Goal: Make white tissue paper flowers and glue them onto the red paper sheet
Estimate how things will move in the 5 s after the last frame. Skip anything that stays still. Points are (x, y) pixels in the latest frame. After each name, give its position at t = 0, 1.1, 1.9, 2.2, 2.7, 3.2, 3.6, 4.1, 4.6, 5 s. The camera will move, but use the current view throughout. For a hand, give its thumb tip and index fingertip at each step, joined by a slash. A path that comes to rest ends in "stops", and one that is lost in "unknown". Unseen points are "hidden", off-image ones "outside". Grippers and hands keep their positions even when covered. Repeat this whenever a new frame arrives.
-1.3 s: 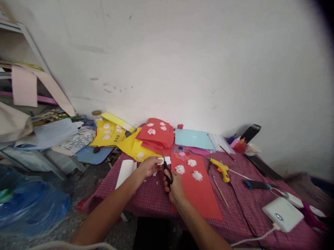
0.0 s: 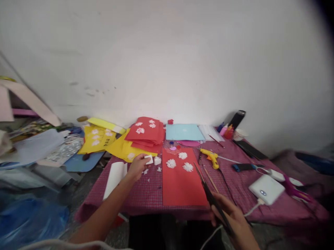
black-handled scissors: (211, 197) (233, 177) (230, 175) (230, 176) (232, 179) stops
left hand: (152, 158)/(149, 157) (149, 154)/(146, 153) (149, 154)/(146, 154) (148, 154)/(145, 153) (147, 154)/(144, 154) (147, 154)/(145, 154) (148, 154)/(146, 154) (150, 154)/(148, 152) (152, 157)/(150, 156) (155, 164)/(157, 163)
right hand: (211, 206)/(206, 195) (235, 183)/(237, 184) (236, 182)/(236, 181) (235, 183)/(236, 181) outside (216, 219)/(212, 205) (188, 150)/(185, 148) (176, 156)/(173, 155) (173, 159)/(170, 158) (174, 159)/(170, 158)

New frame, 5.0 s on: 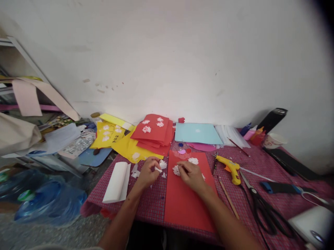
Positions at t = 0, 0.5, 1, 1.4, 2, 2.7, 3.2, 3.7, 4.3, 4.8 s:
small white tissue square: (158, 169) (158, 164) (170, 154) (167, 152) (156, 146) (146, 142) (144, 141) (145, 141) (145, 141) (160, 149)
folded white tissue piece: (163, 165) (163, 165) (174, 155) (172, 155) (161, 146) (153, 142) (151, 141) (152, 141) (152, 142) (166, 150)
left hand: (159, 170)/(160, 170) (159, 166)/(161, 164) (170, 154)/(169, 149) (168, 153)/(167, 148) (157, 146)/(156, 142) (147, 143)/(146, 138) (145, 142)/(144, 137) (146, 142)/(145, 137) (147, 143)/(146, 138) (162, 149)/(161, 145)
right hand: (181, 167)/(177, 166) (182, 166)/(178, 163) (187, 157)/(183, 155) (186, 158)/(184, 154) (170, 172)/(168, 167) (146, 176)/(147, 177) (161, 162)/(163, 163) (152, 183)/(152, 179) (162, 161)/(158, 158) (176, 155)/(175, 153)

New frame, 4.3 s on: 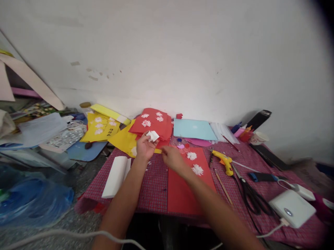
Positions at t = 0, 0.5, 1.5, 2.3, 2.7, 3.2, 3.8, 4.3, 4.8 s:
small white tissue square: (150, 135) (164, 143) (176, 149) (163, 146) stops
folded white tissue piece: (154, 136) (169, 145) (180, 152) (182, 150) (177, 154) (178, 151) stops
left hand: (150, 137)/(149, 132) (166, 144)/(165, 140) (177, 150)/(176, 145) (163, 145)/(163, 141) (176, 148)/(179, 149) (181, 155)/(182, 153) stops
right hand: (165, 156)/(160, 152) (179, 149)/(178, 148) (181, 152)/(183, 155) (184, 151)/(184, 154) (181, 154)/(178, 154) (181, 154)/(180, 152) (182, 153)/(182, 151) (183, 152)/(184, 150) (184, 152)/(184, 154)

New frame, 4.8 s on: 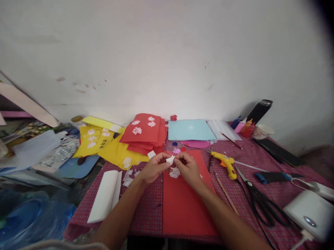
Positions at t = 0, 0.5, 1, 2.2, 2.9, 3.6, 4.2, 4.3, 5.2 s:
left hand: (170, 164)/(171, 159) (171, 164)/(171, 159) (171, 162)/(169, 157) (171, 164)/(172, 153) stops
right hand: (176, 160)/(176, 162) (176, 160)/(176, 158) (177, 157)/(176, 164) (175, 161)/(176, 165) (175, 160)/(176, 165) (172, 160)/(172, 164) (173, 158)/(174, 164) (173, 158)/(174, 164) (170, 164)/(172, 168)

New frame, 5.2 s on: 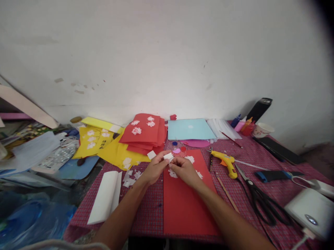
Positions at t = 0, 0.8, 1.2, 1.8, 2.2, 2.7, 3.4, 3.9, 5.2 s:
left hand: (170, 160)/(172, 152) (169, 160)/(171, 152) (170, 160)/(171, 152) (169, 160)/(169, 148) (169, 160)/(170, 149) (169, 160)/(170, 149) (170, 161)/(170, 161) (171, 163)/(171, 161) (167, 157)/(165, 159)

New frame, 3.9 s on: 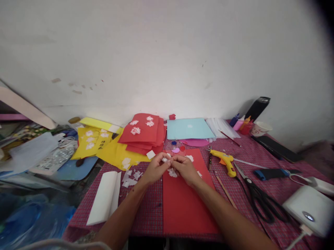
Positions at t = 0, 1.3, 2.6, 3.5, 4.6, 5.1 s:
left hand: (170, 162)/(171, 161) (166, 157)/(164, 158) (167, 158)/(168, 162) (166, 157)/(167, 161) (168, 159)/(168, 162) (172, 165)/(171, 159)

